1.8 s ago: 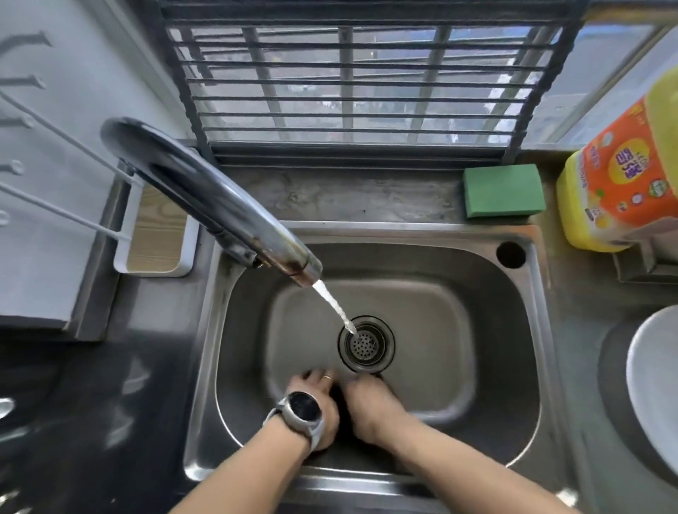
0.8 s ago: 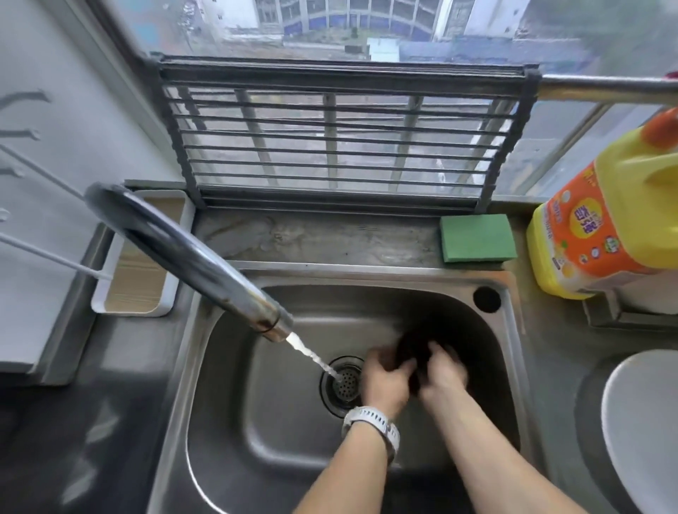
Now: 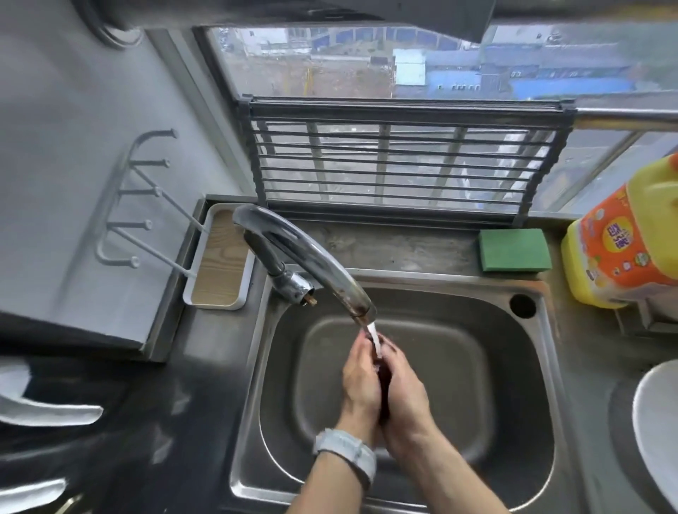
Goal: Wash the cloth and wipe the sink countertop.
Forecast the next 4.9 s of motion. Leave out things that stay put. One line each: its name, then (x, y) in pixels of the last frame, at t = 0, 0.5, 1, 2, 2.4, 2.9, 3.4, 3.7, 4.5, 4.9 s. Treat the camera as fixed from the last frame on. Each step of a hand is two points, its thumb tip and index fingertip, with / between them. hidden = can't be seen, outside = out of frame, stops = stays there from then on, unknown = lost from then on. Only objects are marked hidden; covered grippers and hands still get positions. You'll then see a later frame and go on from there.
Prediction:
dark brown cloth: (382, 379) (375, 382) (388, 361) (377, 369) (371, 393) (360, 346) (373, 359) (361, 383) (288, 328) (271, 428)
left hand: (369, 341)/(381, 333) (369, 344)/(392, 349) (378, 323)/(395, 353) (370, 357)/(360, 362) (390, 341)/(398, 346) (370, 320)/(376, 331) (354, 338)/(367, 345) (352, 357)/(355, 339) (260, 338)/(273, 322) (233, 467)/(262, 428)
right hand: (371, 353)/(364, 344) (365, 338)/(363, 330) (372, 323)/(355, 350) (404, 350)/(407, 336) (407, 312)/(385, 318) (379, 313)/(359, 342) (363, 336)/(352, 358) (367, 335)/(347, 345) (259, 329)/(297, 318) (267, 438)/(273, 434)

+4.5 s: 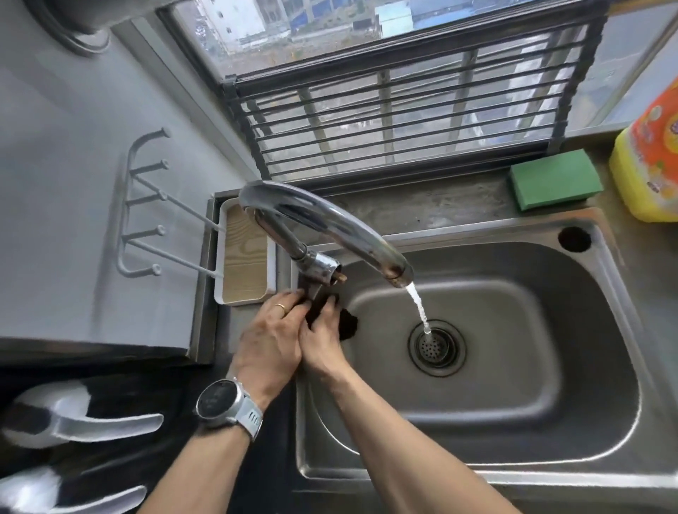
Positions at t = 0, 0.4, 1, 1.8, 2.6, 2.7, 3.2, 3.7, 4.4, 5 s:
dark brown cloth: (323, 311) (326, 411) (590, 382) (653, 397) (559, 243) (514, 239) (391, 240) (431, 235) (402, 244) (334, 233)
green sponge: (555, 179) (555, 179) (555, 179) (555, 179) (544, 177) (506, 184) (366, 199) (383, 200) (384, 241) (345, 338)
left hand: (297, 325)/(306, 307) (296, 454)/(318, 412) (607, 441)/(586, 435) (602, 474)/(613, 449) (495, 406)/(478, 353) (481, 407)/(474, 373) (445, 395)/(448, 376) (370, 236)/(368, 201) (374, 279)/(366, 237) (334, 362)/(334, 326)
right hand: (295, 317)/(330, 299) (325, 422)/(330, 417) (606, 426)/(597, 416) (653, 460)/(655, 421) (581, 257)/(536, 223) (531, 256)/(488, 227) (404, 255)/(378, 235) (453, 263)/(419, 247) (425, 269)/(399, 256) (361, 273)/(335, 255)

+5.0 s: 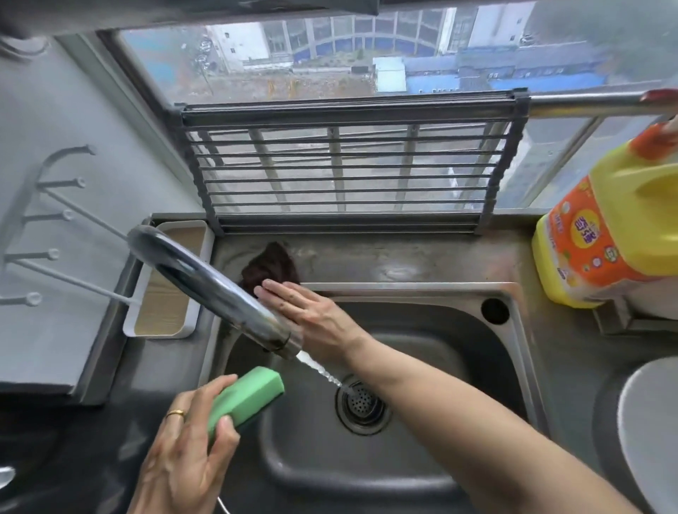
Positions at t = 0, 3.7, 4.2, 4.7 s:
dark brown cloth: (269, 273) (312, 271) (382, 280) hidden
green sponge: (244, 397) (507, 255) stops
left hand: (228, 423)/(241, 378) (423, 390)/(403, 405) (327, 434)/(319, 397) unknown
right hand: (291, 319)/(266, 296) (322, 275)/(308, 250) (384, 309)/(377, 274) unknown

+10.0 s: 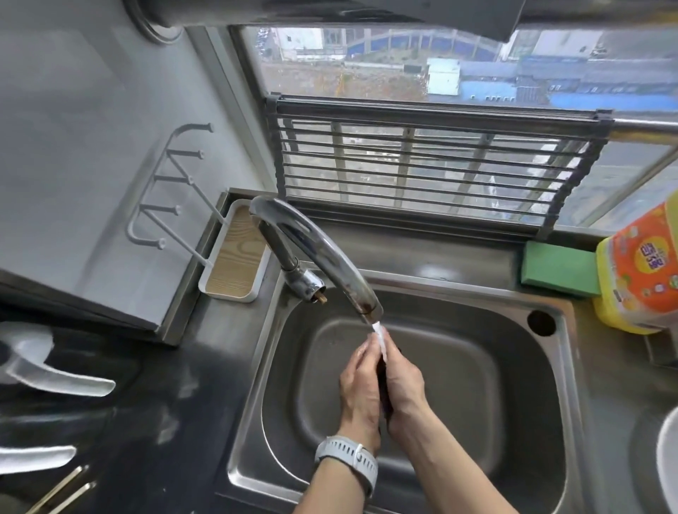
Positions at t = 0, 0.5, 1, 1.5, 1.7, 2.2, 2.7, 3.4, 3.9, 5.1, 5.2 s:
dark brown cloth: (382, 387) (383, 379) (384, 372) (381, 377) (386, 378) (402, 381) (418, 384) (470, 263) (435, 266) (347, 420) (340, 419)
left hand: (378, 337)/(390, 344) (372, 358)/(386, 360) (365, 352)/(382, 347) (369, 332)/(375, 350) (370, 327)/(378, 324) (378, 345)/(391, 355) (382, 353)/(395, 351) (379, 409)/(391, 414) (350, 395)/(362, 399) (334, 396)/(340, 432) (325, 400)/(326, 426)
right hand: (370, 335)/(359, 353) (371, 348)/(371, 369) (383, 369)/(386, 359) (379, 332)/(367, 339) (374, 331)/(357, 339) (372, 338)/(368, 372) (412, 360)/(414, 370) (479, 289)/(481, 261) (438, 292)/(437, 266) (358, 381)/(349, 410) (351, 384)/(343, 412)

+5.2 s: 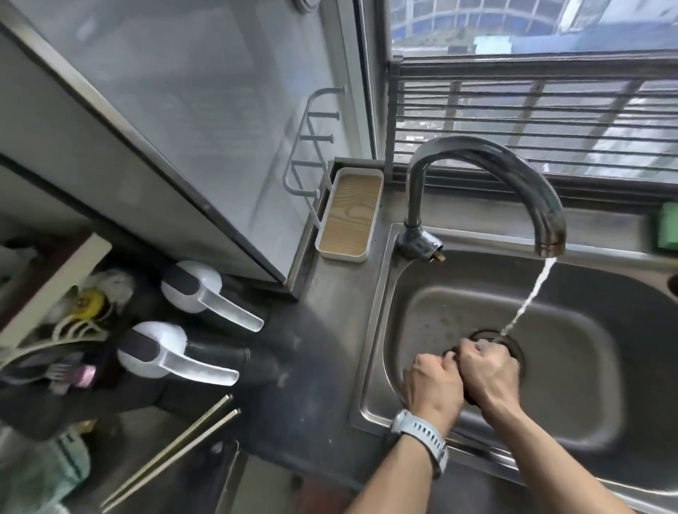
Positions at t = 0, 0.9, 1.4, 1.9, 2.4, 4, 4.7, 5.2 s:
dark brown cloth: (462, 371) (334, 424) (368, 394) outside outside hidden outside outside
white plate: outside outside outside outside outside hidden (644, 361) outside
left hand: (449, 351)/(447, 377) (355, 287)/(365, 279) (387, 331)/(393, 324) (461, 426)/(467, 424) outside unknown
right hand: (468, 341)/(463, 365) (341, 462)/(336, 441) (368, 426)/(360, 404) outside outside unknown

